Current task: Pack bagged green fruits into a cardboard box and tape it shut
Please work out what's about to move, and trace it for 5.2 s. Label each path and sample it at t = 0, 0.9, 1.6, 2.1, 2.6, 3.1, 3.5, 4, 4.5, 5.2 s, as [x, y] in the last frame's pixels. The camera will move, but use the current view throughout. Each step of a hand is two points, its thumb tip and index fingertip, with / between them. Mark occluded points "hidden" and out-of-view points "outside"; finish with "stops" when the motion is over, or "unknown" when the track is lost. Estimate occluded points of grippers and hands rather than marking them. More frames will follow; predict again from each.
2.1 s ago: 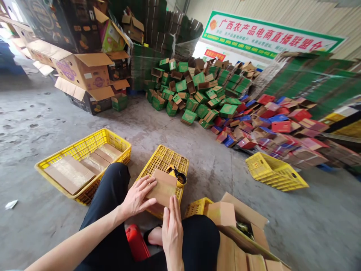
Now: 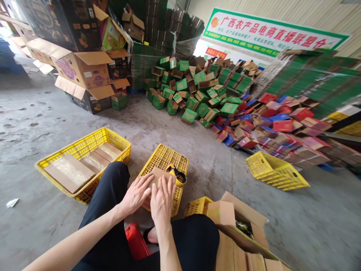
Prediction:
small taped cardboard box: [159, 187] [162, 189] [161, 190] [154, 187] [150, 186] [160, 192] stops
left hand: [149, 189]/[154, 176] [155, 205]/[160, 189] [160, 206]/[163, 189] [152, 199]/[152, 178] [139, 183]/[136, 171] [145, 193]/[143, 180] [150, 207]/[150, 187] [145, 207]/[153, 191] [145, 203]/[147, 185] [144, 196]/[148, 183]
right hand: [154, 185]/[158, 177] [159, 203]/[169, 188] [165, 206]/[165, 194] unknown

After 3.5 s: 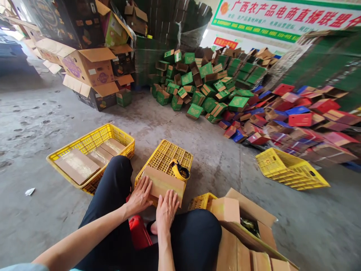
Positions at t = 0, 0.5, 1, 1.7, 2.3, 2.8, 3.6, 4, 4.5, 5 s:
small taped cardboard box: [162, 187] [162, 189] [163, 187] [163, 186] [162, 187] [160, 190] [159, 186] [160, 187] [174, 191] [164, 183]
left hand: [152, 200]/[152, 182] [148, 201]/[155, 185] [147, 196]/[150, 179] [146, 190]/[150, 177] [154, 194]/[152, 177] [172, 204]/[171, 186] [160, 193]/[158, 174] [147, 180]/[141, 167] [159, 187]/[155, 176] [168, 192]/[171, 177]
right hand: [161, 196]/[167, 189] [164, 200]/[167, 192] [163, 198]/[169, 191] [149, 186]/[149, 177] [170, 193]/[172, 184] [181, 192]/[181, 187] [180, 189]/[175, 189] [179, 188]/[176, 188] [188, 195]/[195, 187] [171, 188]/[172, 177]

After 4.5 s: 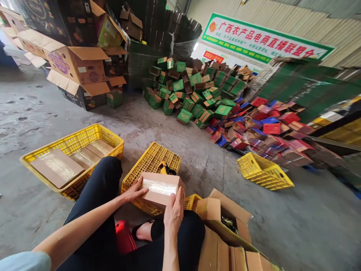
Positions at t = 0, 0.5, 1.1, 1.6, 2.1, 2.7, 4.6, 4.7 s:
small taped cardboard box: [161, 190] [151, 183] [148, 175] [148, 174] [147, 175] [146, 179] stops
left hand: [147, 187]/[143, 176] [154, 190]/[158, 177] [143, 170]/[145, 161] [138, 175]/[141, 164] [139, 177]/[142, 166] [139, 178]/[141, 169] [149, 182]/[151, 169] [155, 191]/[155, 171]
right hand: [174, 194]/[181, 186] [158, 187]/[159, 177] [140, 181]/[142, 171] [140, 169]/[139, 162] [142, 173]/[142, 164] [152, 192]/[155, 180] [165, 183]/[160, 173] [162, 186]/[159, 175]

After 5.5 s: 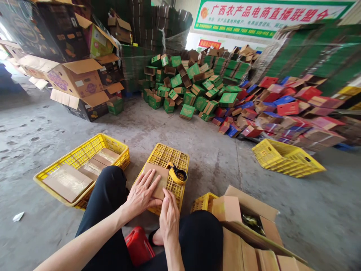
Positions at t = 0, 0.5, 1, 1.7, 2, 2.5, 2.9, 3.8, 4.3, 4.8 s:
small taped cardboard box: [155, 184] [143, 184] [154, 191] [160, 192] [160, 193] stops
left hand: [161, 200]/[160, 176] [143, 196]/[143, 173] [137, 193]/[135, 175] [147, 196]/[143, 181] [147, 196]/[146, 183] [144, 193]/[143, 179] [140, 195]/[139, 182] [142, 199]/[144, 185] [154, 210]/[157, 196] [153, 209]/[157, 200]
right hand: [167, 198]/[163, 187] [160, 191]/[155, 186] unknown

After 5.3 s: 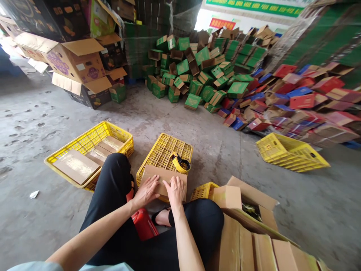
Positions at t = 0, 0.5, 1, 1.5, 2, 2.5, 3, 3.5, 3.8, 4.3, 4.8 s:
left hand: [160, 196]/[161, 183] [161, 195]/[164, 183] [156, 194]/[163, 184] [143, 195]/[149, 180] [144, 192]/[151, 181] [147, 198]/[153, 181] [145, 194]/[154, 179] [151, 192]/[157, 176] [162, 200]/[169, 182] [161, 200]/[168, 181] [163, 193]/[164, 173]
right hand: [166, 179]/[171, 180] [165, 186]/[169, 181] [163, 196]/[168, 185] [164, 192]/[169, 185] [164, 193]/[168, 184] [164, 192]/[168, 184] [155, 188]/[156, 180] [179, 196]/[182, 189] [180, 194]/[182, 187] [179, 184]/[181, 179] [170, 183]/[173, 177]

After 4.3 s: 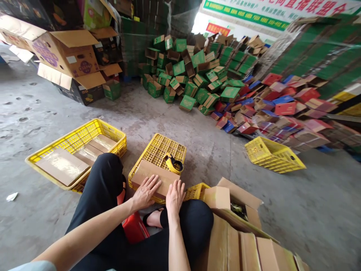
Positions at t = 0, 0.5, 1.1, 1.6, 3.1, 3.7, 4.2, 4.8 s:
small taped cardboard box: [156, 181] [156, 180] [157, 181] [158, 180] [164, 184] [155, 175] [156, 175] [157, 173]
left hand: [153, 200]/[161, 181] [156, 193]/[157, 173] [144, 184]/[147, 169] [144, 189]/[146, 168] [144, 176]/[144, 167] [135, 171]/[143, 161] [145, 184]/[151, 171] [160, 180]/[163, 174]
right hand: [171, 184]/[173, 179] [162, 183]/[166, 177] [148, 178]/[150, 171] [170, 187]/[173, 181] [173, 192]/[182, 182] [141, 176]/[142, 165] [160, 187]/[160, 177] [160, 189]/[159, 179]

